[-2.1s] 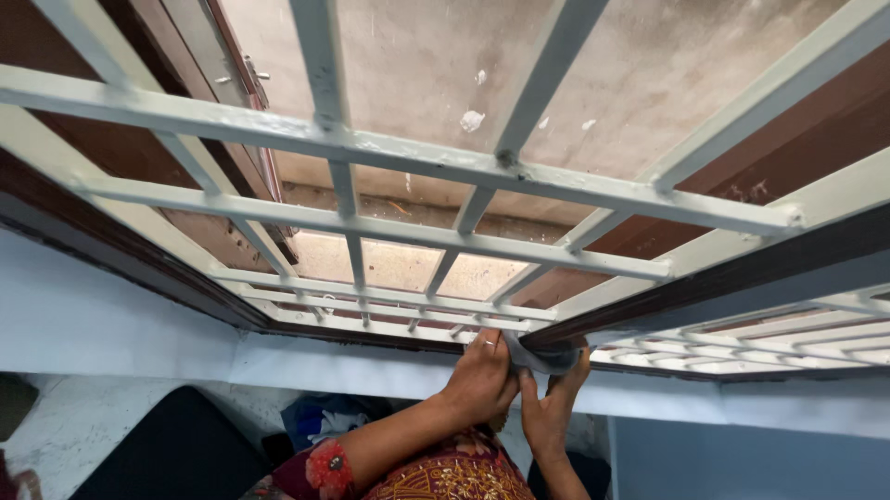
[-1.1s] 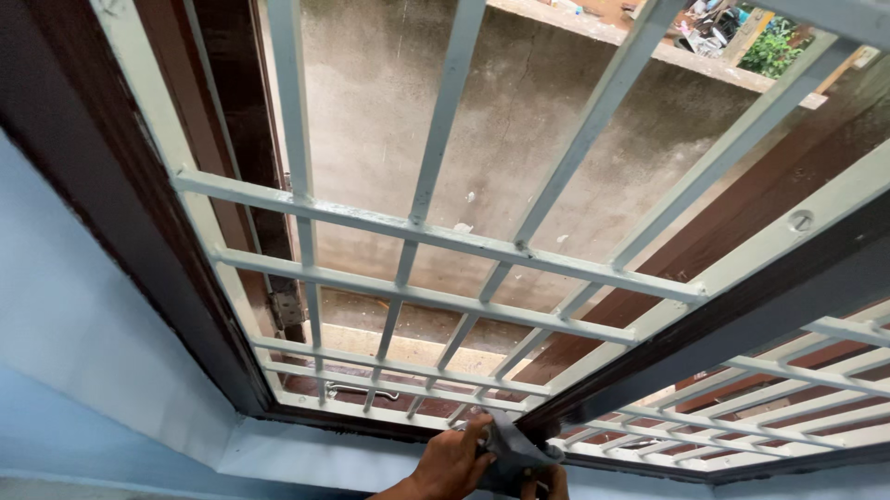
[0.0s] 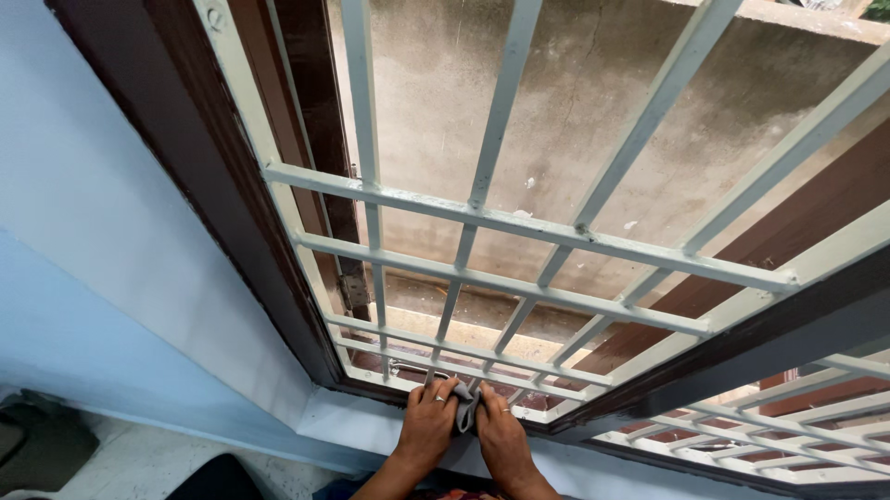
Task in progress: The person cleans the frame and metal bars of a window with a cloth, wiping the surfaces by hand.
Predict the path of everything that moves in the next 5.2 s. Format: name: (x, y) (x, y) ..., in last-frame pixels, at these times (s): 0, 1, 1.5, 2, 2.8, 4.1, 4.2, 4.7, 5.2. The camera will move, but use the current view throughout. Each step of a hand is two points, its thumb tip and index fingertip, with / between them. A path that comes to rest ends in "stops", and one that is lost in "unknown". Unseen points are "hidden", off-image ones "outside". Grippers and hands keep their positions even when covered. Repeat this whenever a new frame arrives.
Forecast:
grey cleaning cloth: (466, 407) (451, 416) (426, 395) (419, 405) (394, 441) (588, 481) (624, 487) (611, 468) (686, 473)
left hand: (452, 415)/(455, 399) (423, 418)/(429, 403) (415, 418)/(418, 377) (394, 418)/(397, 406) (363, 433)/(370, 420) (556, 487)/(582, 466) (570, 489)/(593, 469) (602, 482)/(618, 465) (617, 478)/(623, 452)
right hand: (486, 424)/(482, 402) (476, 432)/(477, 423) (452, 418)/(448, 403) (444, 427)/(450, 420) (430, 452)/(430, 431) (583, 486)/(597, 475) (613, 486)/(630, 473) (615, 477)/(615, 461) (693, 487)/(701, 481)

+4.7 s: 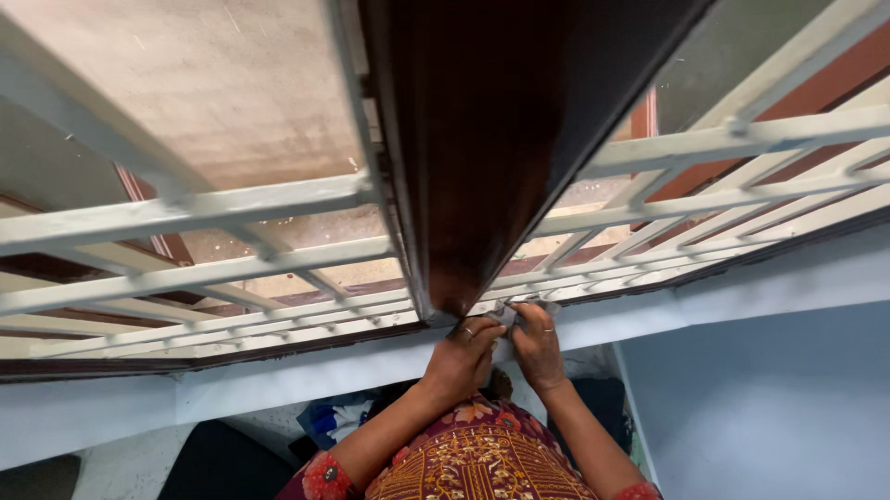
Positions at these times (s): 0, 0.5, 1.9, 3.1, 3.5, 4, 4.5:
grey cleaning cloth: (502, 328) (578, 294) (560, 318) (539, 333) (531, 337) (530, 334) (517, 292)
left hand: (491, 347)/(500, 327) (517, 329)/(516, 305) (520, 336)/(522, 315) (522, 353)/(517, 339) (498, 355)/(505, 333) (484, 334)/(491, 309) (522, 334)/(517, 298)
right hand: (514, 330)/(509, 317) (587, 304)/(592, 296) (593, 315)/(579, 295) (563, 354)/(577, 295) (570, 334)/(568, 324) (580, 318)/(570, 297) (541, 315)/(543, 295)

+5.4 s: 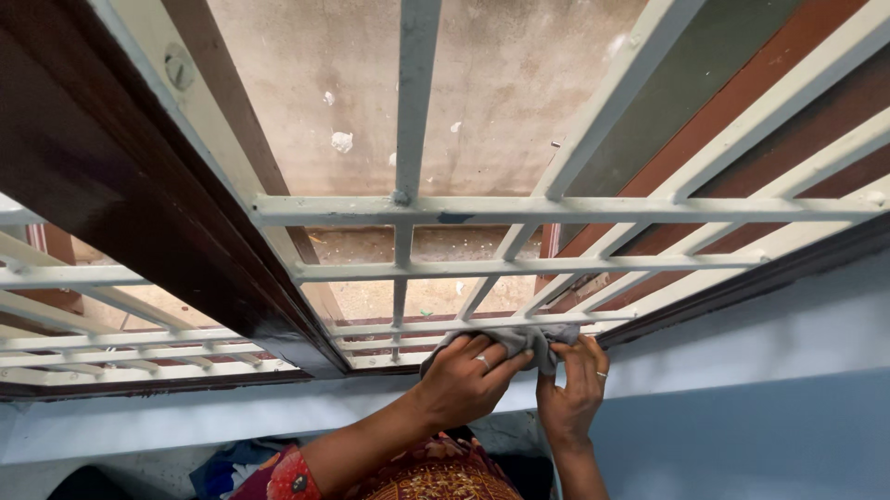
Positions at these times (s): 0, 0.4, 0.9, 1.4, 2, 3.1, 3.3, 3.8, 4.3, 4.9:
grey cleaning cloth: (521, 343) (504, 368) (434, 353) (462, 354) (599, 352) (428, 307) (425, 288) (484, 274) (559, 275) (756, 261)
left hand: (507, 372)/(522, 352) (447, 362)/(457, 347) (402, 382)/(397, 330) (412, 359)/(437, 334) (550, 380)/(564, 358) (388, 345)/(379, 306) (386, 317)/(397, 283) (469, 285)/(475, 271) (544, 284)/(551, 276) (731, 268)/(732, 264)
right hand: (545, 354)/(557, 346) (514, 364)/(527, 345) (439, 356)/(450, 326) (483, 355)/(500, 331) (597, 357)/(618, 330) (433, 327)/(462, 298) (446, 288)/(442, 264) (466, 282)/(487, 253) (561, 283)/(556, 241) (764, 279)/(775, 235)

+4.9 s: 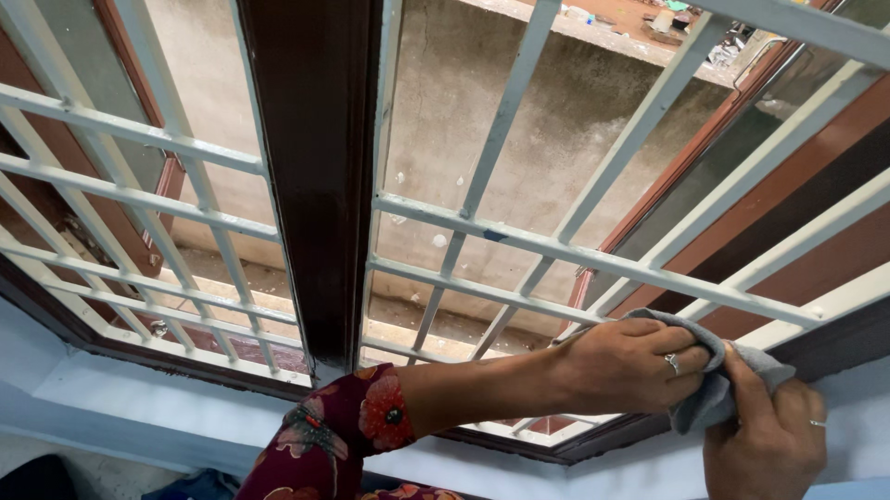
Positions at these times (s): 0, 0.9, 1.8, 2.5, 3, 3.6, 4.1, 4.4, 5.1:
grey cleaning cloth: (716, 372) (631, 295) (434, 214) (445, 224) (423, 264) (410, 267) (412, 275) (414, 278) (420, 272)
left hand: (691, 370)/(692, 366) (604, 291)/(618, 268) (414, 213)/(421, 186) (428, 233)/(423, 234) (393, 305)/(400, 271) (401, 280)/(402, 263) (398, 278)/(399, 264) (399, 275)/(403, 250) (395, 283)/(400, 268)
right hand: (728, 395)/(736, 356) (602, 302)/(648, 290) (408, 224)/(432, 167) (422, 248)/(444, 230) (395, 319)/(417, 277) (411, 290)/(425, 264) (407, 291)/(418, 261) (409, 290)/(417, 269) (422, 298)/(424, 282)

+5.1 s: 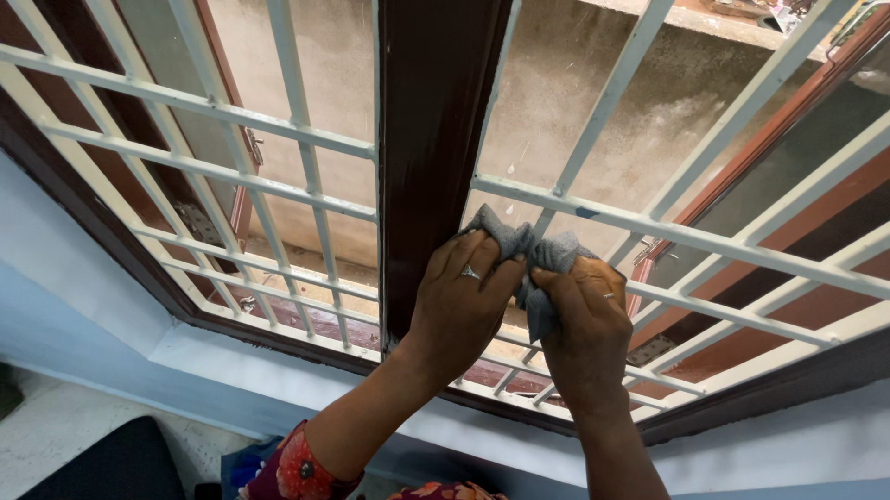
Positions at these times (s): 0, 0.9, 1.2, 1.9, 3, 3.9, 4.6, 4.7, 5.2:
grey cleaning cloth: (534, 264) (533, 267) (536, 285) (493, 356) (495, 356) (446, 409) (327, 348) (324, 349) (306, 337)
left hand: (511, 274)/(517, 260) (519, 283)/(534, 251) (511, 317)/(521, 297) (474, 377)/(480, 357) (471, 390)/(463, 385) (432, 427)/(439, 411) (335, 377)/(331, 340) (329, 375)/(315, 334) (325, 356)/(307, 318)
right hand: (532, 289)/(536, 274) (518, 290)/(529, 285) (522, 312)/(536, 310) (509, 377)/(509, 339) (491, 343)/(485, 310) (466, 444)/(458, 409) (343, 382)/(348, 369) (338, 377)/(342, 362) (319, 365)/(311, 335)

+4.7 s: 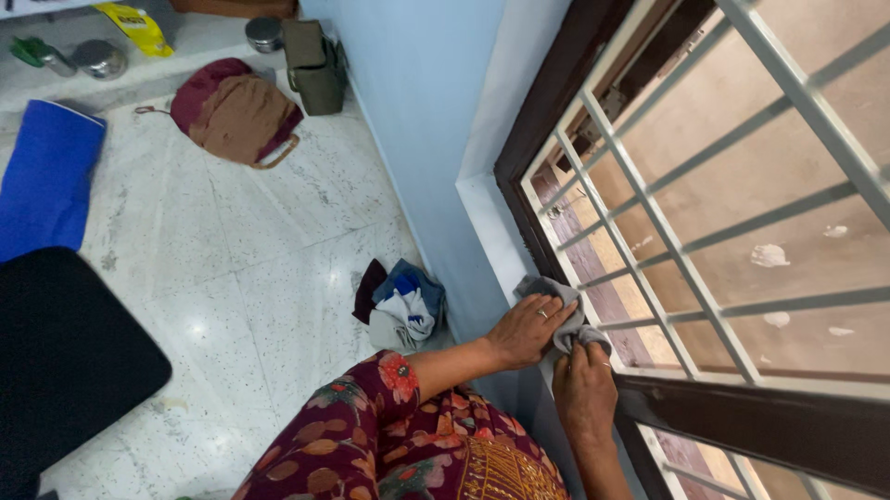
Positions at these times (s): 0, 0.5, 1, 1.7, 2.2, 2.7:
grey cleaning cloth: (570, 319) (563, 295) (553, 302) (543, 272) (565, 378) (513, 223)
left hand: (551, 339)/(574, 301) (558, 320)/(576, 281) (527, 326)/(534, 314) (522, 292)/(534, 274) (537, 394)/(551, 378) (503, 244)/(508, 224)
right hand: (565, 355)/(576, 345) (555, 327)/(573, 301) (564, 327)/(568, 294) (539, 306)/(542, 291) (540, 414)/(554, 395) (512, 266)/(516, 243)

